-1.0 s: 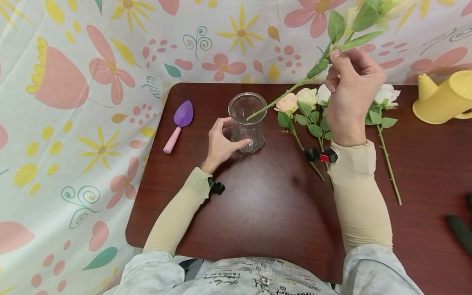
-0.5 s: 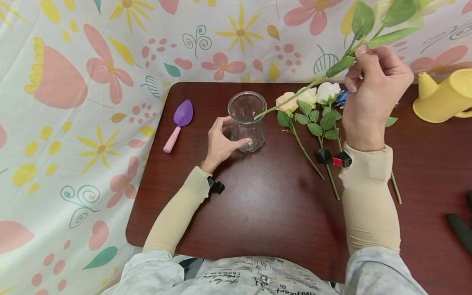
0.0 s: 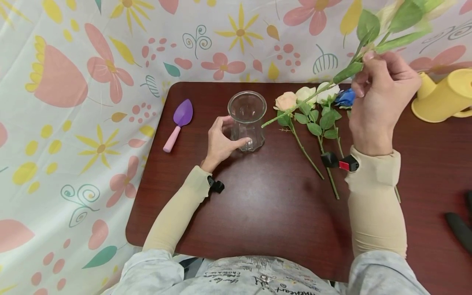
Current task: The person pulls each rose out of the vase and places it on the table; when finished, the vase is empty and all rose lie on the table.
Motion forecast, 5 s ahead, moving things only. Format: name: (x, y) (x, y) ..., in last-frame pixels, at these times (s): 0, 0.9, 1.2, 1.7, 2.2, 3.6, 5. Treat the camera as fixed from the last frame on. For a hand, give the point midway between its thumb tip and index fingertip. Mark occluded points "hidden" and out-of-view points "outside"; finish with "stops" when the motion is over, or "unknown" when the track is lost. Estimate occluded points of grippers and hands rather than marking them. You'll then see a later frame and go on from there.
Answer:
cream rose with green stem: (358, 63) (333, 88) (322, 96) (308, 106) (297, 112) (281, 122) (279, 128)
right hand: (373, 63) (345, 86) (332, 92) (317, 99) (305, 104) (288, 116) (285, 120)

